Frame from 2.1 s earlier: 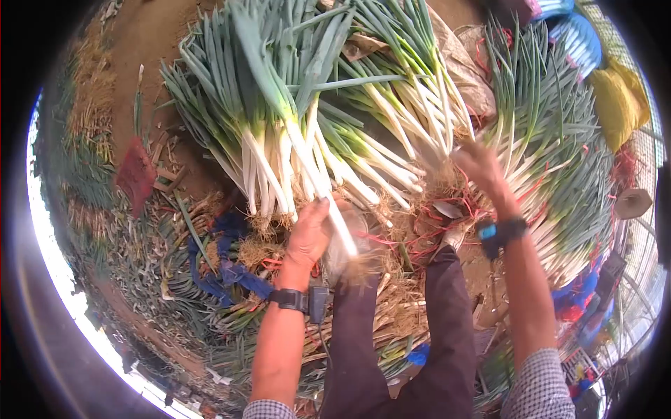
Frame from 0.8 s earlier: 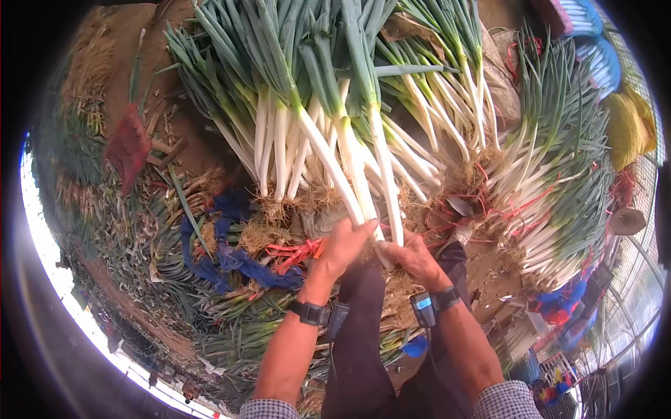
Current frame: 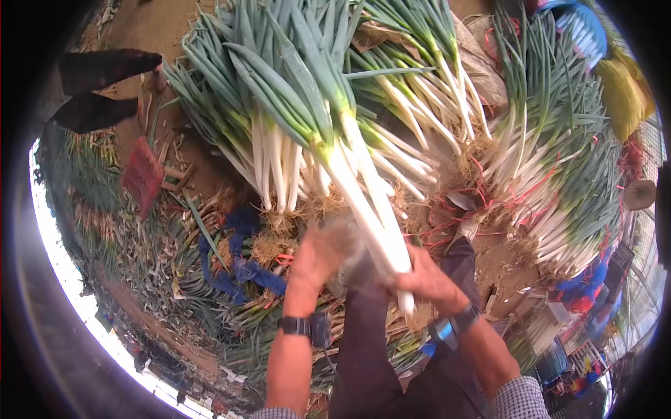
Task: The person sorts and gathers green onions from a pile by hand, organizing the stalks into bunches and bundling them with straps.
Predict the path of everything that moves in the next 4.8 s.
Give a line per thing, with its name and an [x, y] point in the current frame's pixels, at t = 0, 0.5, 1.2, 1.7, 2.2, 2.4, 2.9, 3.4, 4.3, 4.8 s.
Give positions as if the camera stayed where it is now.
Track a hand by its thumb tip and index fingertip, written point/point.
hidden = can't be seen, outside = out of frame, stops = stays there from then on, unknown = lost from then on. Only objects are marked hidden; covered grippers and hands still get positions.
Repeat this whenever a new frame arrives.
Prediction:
bunch of thick green onions: [335, 136] [426, 223] [496, 259] [499, 292] [555, 310] [599, 325] [581, 231] [581, 231] hidden hidden
loose green onion leaves: hidden hidden [409, 157] [439, 137] [413, 177] [445, 200] [500, 255] [549, 296] [513, 261] [417, 288]
left hand: [343, 230]/[347, 217] [418, 186]/[420, 173] [419, 191]/[423, 196] [465, 183]/[463, 180] [419, 204]/[414, 209] [453, 244]/[449, 247] [494, 299]/[491, 298] [518, 353]/[512, 347] [496, 282]/[492, 273] [410, 304]/[408, 296]
right hand: [384, 281]/[382, 254] [492, 355]/[459, 345] [542, 377]/[520, 377] [535, 387]/[513, 382] [570, 407]/[563, 394] [590, 411]/[589, 403] [557, 318]/[559, 315] [550, 309]/[537, 296] [520, 279]/[509, 274] [490, 276]/[492, 273]

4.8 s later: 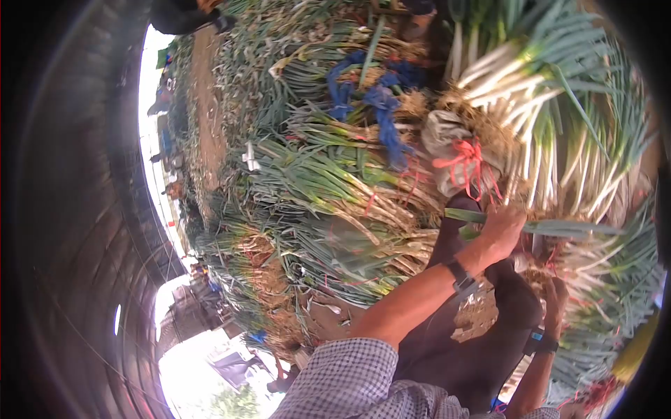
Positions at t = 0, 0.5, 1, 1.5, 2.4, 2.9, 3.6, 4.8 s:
loose green onion leaves: [529, 225] [267, 114] hidden hidden hidden hidden hidden hidden
large bunch of green onions: hidden hidden [515, 52] [524, 61] [529, 71] [555, 152] [604, 286] [565, 384]
left hand: [512, 232]/[517, 225] [255, 179]/[253, 182] [453, 150]/[450, 145] [482, 75]/[471, 71] [502, 97]/[500, 96] [543, 182]/[542, 186] [562, 348]/[564, 330] [537, 375]/[535, 366]
right hand: [550, 280]/[546, 283] [525, 269]/[524, 275] [524, 260]/[522, 263] [523, 188]/[520, 189] [518, 95]/[511, 98] [531, 204]/[527, 196] [558, 365]/[566, 343] [530, 380]/[529, 372]

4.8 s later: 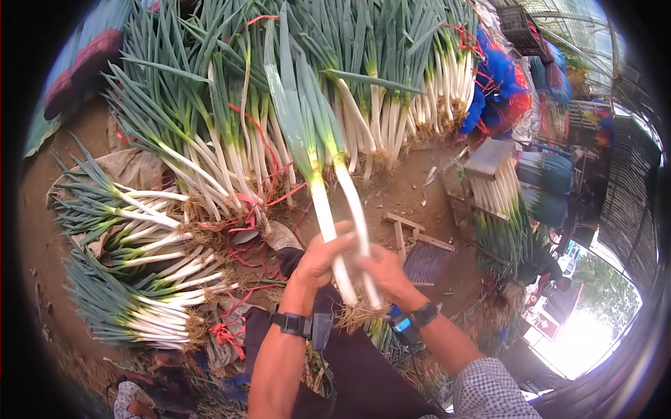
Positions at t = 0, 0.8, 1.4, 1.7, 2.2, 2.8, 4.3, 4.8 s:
straight green onion: [316, 178] [337, 104] hidden hidden hidden hidden hidden hidden
curved green onion: [338, 159] [540, 140] [238, 302] [219, 327] [196, 358] [197, 359] [256, 382] outside
left hand: [352, 236]/[350, 225] [417, 209]/[378, 176] [186, 346]/[182, 319] [189, 371]/[181, 352] [183, 385]/[179, 374] [190, 368]/[189, 364] [242, 415]/[242, 410] [276, 417]/[277, 412]
right hand: [361, 256]/[356, 251] [518, 289]/[520, 275] [324, 364]/[319, 352] [305, 367]/[303, 357] [265, 394]/[259, 384] [257, 409]/[252, 402] [234, 349]/[231, 345] [227, 368]/[224, 359]

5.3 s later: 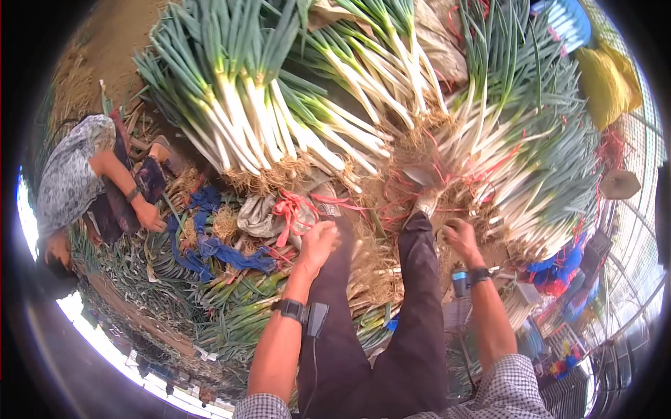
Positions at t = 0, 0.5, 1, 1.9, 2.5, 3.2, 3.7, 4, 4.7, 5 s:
thick leafy green onion: hidden hidden hidden [325, 99] [324, 108] [326, 120] [331, 121] [338, 115] [407, 162] [471, 247]
small bunch of green onions: [273, 86] [292, 101] [281, 105] [288, 102] [289, 111] [288, 124] [297, 107] stops
left hand: [333, 230]/[333, 226] [333, 154]/[332, 155] [315, 171]/[315, 173] [330, 165]/[334, 169] [335, 166]/[339, 166] [328, 172]/[328, 174] [343, 142]/[349, 142] [349, 145]/[353, 144] [360, 156]/[378, 156] [440, 166]/[455, 169]
right hand: [445, 226]/[445, 223] [396, 204]/[396, 202] [367, 174]/[367, 172] [342, 167]/[347, 160] [355, 133]/[362, 129] [353, 148]/[361, 144] [351, 158]/[356, 148] [367, 145]/[366, 144] [445, 243]/[443, 234] [475, 305]/[475, 299]

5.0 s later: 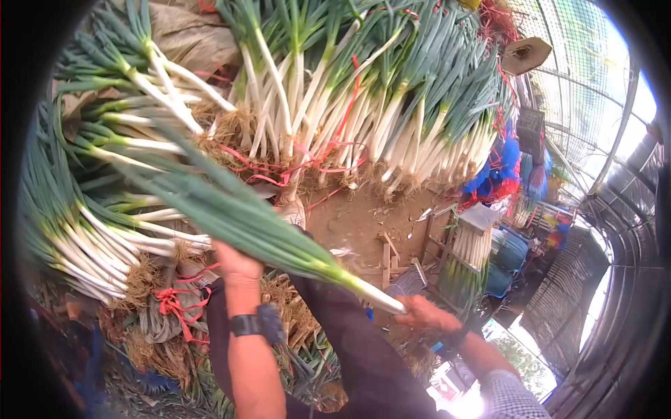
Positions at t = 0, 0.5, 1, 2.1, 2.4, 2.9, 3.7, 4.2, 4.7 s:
thick leafy green onion: [330, 272] [476, 175] hidden hidden hidden hidden hidden hidden hidden
pair of green onions: hidden hidden [120, 242] [114, 248] [138, 273] [252, 338] [425, 147] hidden hidden
small bunch of green onions: [93, 235] [93, 235] [93, 235] [106, 228] [101, 221] [103, 221] [112, 223] [122, 227] [129, 239]
left hand: [216, 209]/[242, 193] [377, 203]/[366, 194] [179, 312]/[182, 306] [168, 300]/[171, 294] [157, 278]/[159, 267] [173, 291]/[176, 290] [187, 280]/[187, 272] [181, 300]/[181, 287] [158, 300]/[165, 293]
right hand: [392, 319]/[390, 308] [448, 234]/[446, 229] [218, 266]/[219, 260] [187, 281]/[191, 272] [223, 317]/[226, 312] [369, 389]/[368, 375] [391, 271]/[388, 258] [158, 274]/[161, 267] [183, 297]/[177, 286]

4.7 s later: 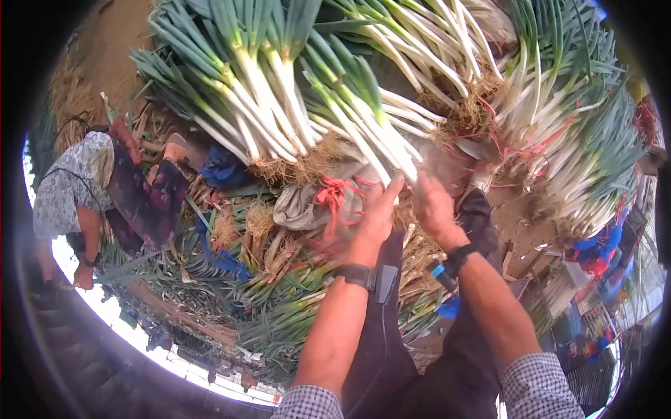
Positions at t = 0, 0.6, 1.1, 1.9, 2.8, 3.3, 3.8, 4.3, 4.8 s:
small bunch of green onions: [344, 110] [311, 108] [341, 267] outside outside outside hidden hidden hidden
single green onion: [377, 117] [493, 208] [566, 266] [574, 300] [633, 242] hidden hidden hidden hidden
handful of green onions: hidden hidden hidden hidden [255, 63] [255, 63] [255, 63] [264, 86] [273, 79]
left hand: [399, 177]/[402, 177] [379, 215]/[378, 212] unknown
right hand: [416, 191]/[418, 178] [527, 293]/[522, 275] [570, 351]/[564, 338] [567, 380]/[563, 365] [594, 299]/[592, 292] [507, 237]/[502, 227] [323, 120]/[330, 120] [279, 102]/[283, 101] [302, 107]/[302, 102]

